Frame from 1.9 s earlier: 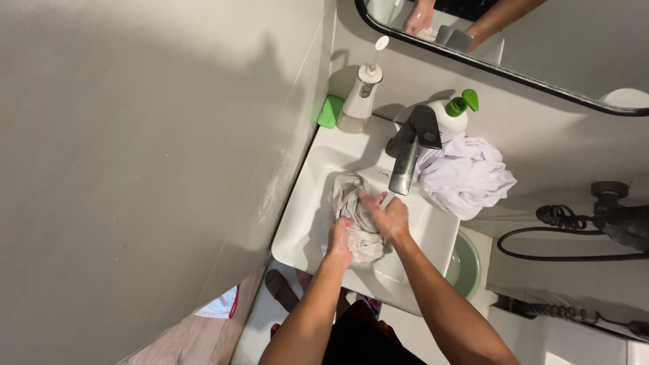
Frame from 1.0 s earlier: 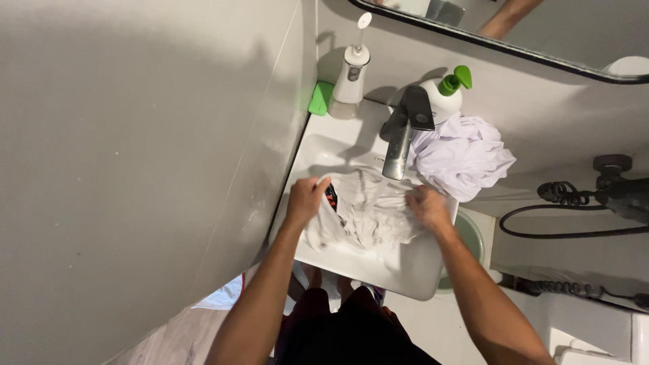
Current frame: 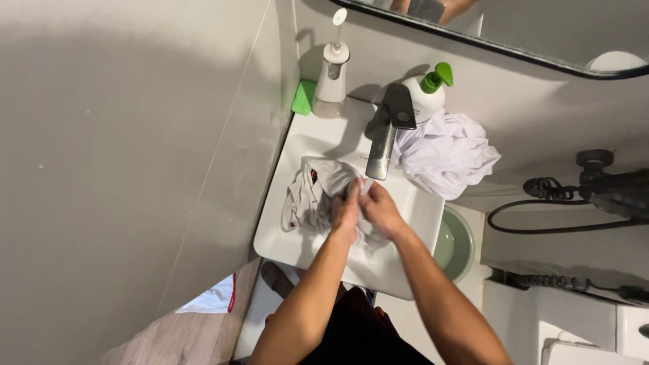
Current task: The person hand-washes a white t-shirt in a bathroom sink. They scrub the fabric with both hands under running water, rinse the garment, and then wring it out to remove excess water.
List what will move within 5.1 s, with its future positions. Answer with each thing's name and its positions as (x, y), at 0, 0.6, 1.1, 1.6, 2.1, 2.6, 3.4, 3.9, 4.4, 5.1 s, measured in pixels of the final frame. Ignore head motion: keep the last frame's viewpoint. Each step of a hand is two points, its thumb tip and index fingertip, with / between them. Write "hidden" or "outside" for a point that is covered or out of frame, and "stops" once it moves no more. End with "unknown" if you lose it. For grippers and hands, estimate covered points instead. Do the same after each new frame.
white t-shirt with cartoon print: (330, 198) (338, 205) (342, 203) (341, 206) (336, 209) (328, 218) (364, 209) (343, 208) (345, 217) (348, 222)
left hand: (355, 180)/(344, 193) (352, 180)/(348, 182) (370, 198)/(368, 205) (366, 186)/(363, 193) (364, 187)/(355, 194) (334, 234)/(326, 232) (358, 198)/(348, 203) (331, 191)/(330, 201) (339, 198)/(329, 205) (321, 229)/(306, 223)
right hand: (360, 194)/(356, 185) (368, 196)/(370, 201) (415, 214)/(415, 203) (419, 217)/(407, 210) (379, 221)/(383, 219) (343, 199)/(359, 195) (393, 222)/(402, 216) (349, 227)/(365, 208) (350, 211)/(376, 196) (394, 211)/(407, 195)

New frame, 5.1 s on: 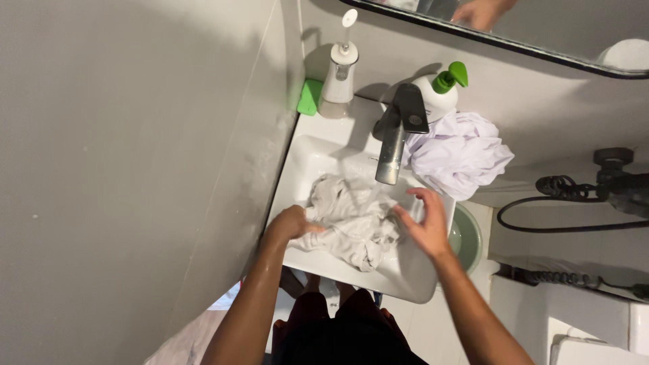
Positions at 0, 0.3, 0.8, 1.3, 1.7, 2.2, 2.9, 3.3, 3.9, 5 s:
white t-shirt with cartoon print: (350, 220) (352, 221) (355, 225) (354, 225) (345, 199) (347, 207) (345, 216) (336, 232) (336, 229) (365, 202)
left hand: (323, 227)/(307, 220) (338, 190)/(318, 186) (316, 224)/(309, 213) (343, 209)/(330, 198) (345, 201)/(335, 171) (345, 190)/(339, 188) (355, 191)/(352, 182) (339, 207)/(333, 196) (340, 195)/(328, 183) (306, 176)/(296, 159)
right hand: (397, 209)/(411, 193) (377, 203)/(386, 204) (384, 188)/(384, 187) (379, 192)/(395, 169) (330, 234)/(347, 197) (349, 220)/(352, 191) (349, 218)/(363, 189) (350, 226)/(361, 198) (380, 199)/(379, 191) (449, 209)/(448, 231)

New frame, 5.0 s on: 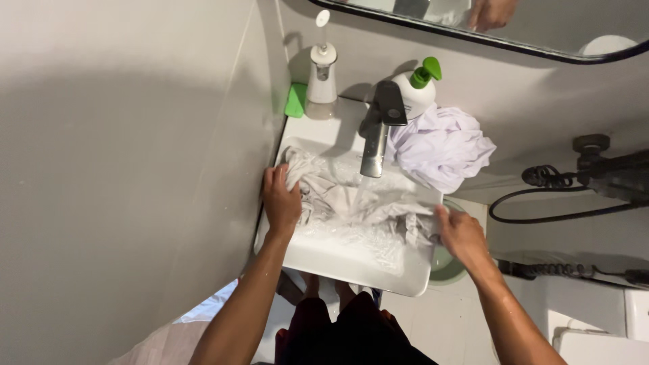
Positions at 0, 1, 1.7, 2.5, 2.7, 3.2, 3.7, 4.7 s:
white t-shirt with cartoon print: (357, 205) (350, 232) (346, 197) (350, 216) (350, 209) (344, 215) (346, 232) (353, 228)
left hand: (298, 182)/(287, 167) (327, 249)/(339, 214) (316, 208)/(320, 203) (326, 207)/(319, 192) (323, 212)/(324, 199) (351, 236)/(347, 221) (338, 211)/(325, 186) (340, 203)/(337, 211)
right hand: (439, 206)/(440, 228) (369, 256)/(376, 232) (392, 233)/(384, 215) (389, 187)/(392, 188) (395, 190)/(394, 178) (371, 198)/(376, 195) (367, 205)/(376, 203) (348, 195)/(354, 200)

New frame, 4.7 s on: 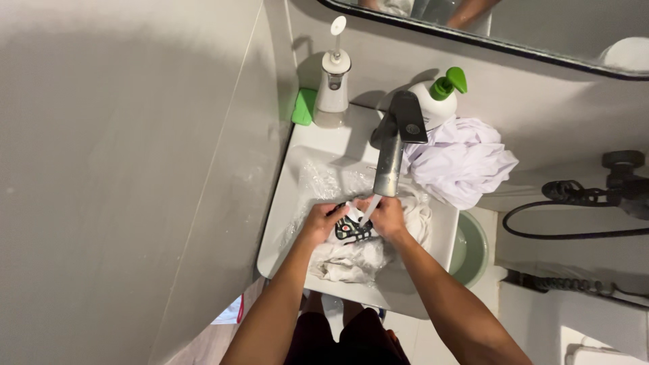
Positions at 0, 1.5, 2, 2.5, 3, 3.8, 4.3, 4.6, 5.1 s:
white t-shirt with cartoon print: (361, 235) (358, 232) (355, 234) (355, 234) (353, 224) (349, 235) (346, 234) (346, 231) (346, 242)
left hand: (348, 209)/(344, 216) (348, 208)/(348, 201) (346, 214)/(331, 208) (360, 219)/(357, 213) (335, 178)/(328, 191) (374, 196)/(377, 204) (349, 209)/(337, 182) (359, 207)/(353, 199) (380, 222)/(367, 219)
right hand: (356, 202)/(362, 207) (372, 210)/(379, 207) (376, 209)/(380, 208) (381, 220)/(374, 207) (383, 207)/(387, 191) (383, 204)/(385, 210) (377, 226)/(381, 203) (405, 220)/(407, 204) (387, 205)/(397, 206)

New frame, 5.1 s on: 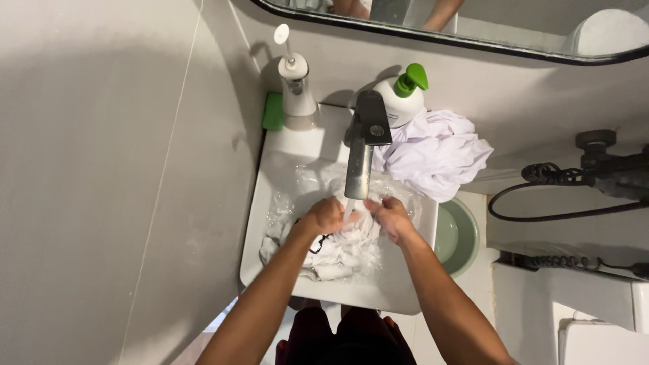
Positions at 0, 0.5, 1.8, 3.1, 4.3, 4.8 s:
left hand: (360, 219)/(348, 216) (344, 195)/(334, 187) (361, 195)/(364, 185) (333, 187)/(333, 203) (340, 178)/(336, 204) (345, 174)/(339, 199)
right hand: (367, 201)/(379, 200) (367, 206)/(365, 210) (376, 157)/(382, 129) (353, 223)/(370, 227) (361, 195)/(364, 203) (358, 209)/(370, 217)

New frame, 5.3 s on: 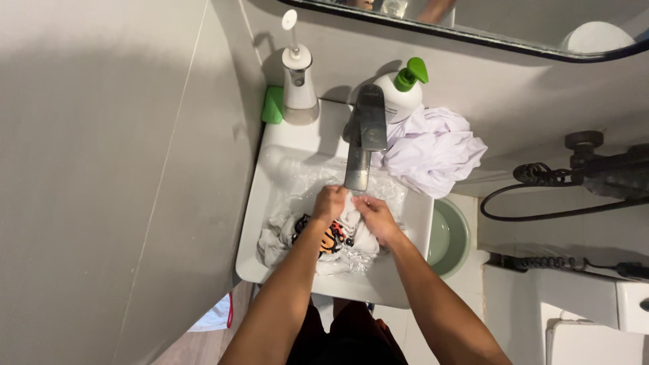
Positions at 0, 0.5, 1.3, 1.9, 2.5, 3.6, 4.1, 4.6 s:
white t-shirt with cartoon print: (328, 235) (327, 233) (355, 222) (355, 206) (332, 227) (330, 214) (334, 226) (333, 207)
left hand: (348, 185)/(345, 194) (354, 189)/(340, 199) (344, 212)/(335, 204) (326, 186)/(310, 174) (323, 274)/(307, 264) (326, 233)/(308, 185) (340, 203)/(330, 187) (326, 202)/(294, 177)
right hand: (356, 199)/(350, 200) (362, 195)/(358, 203) (436, 196)/(453, 203) (483, 173)/(506, 186) (365, 243)/(367, 223) (358, 220)/(373, 188) (327, 225)/(339, 187) (349, 208)/(380, 184)

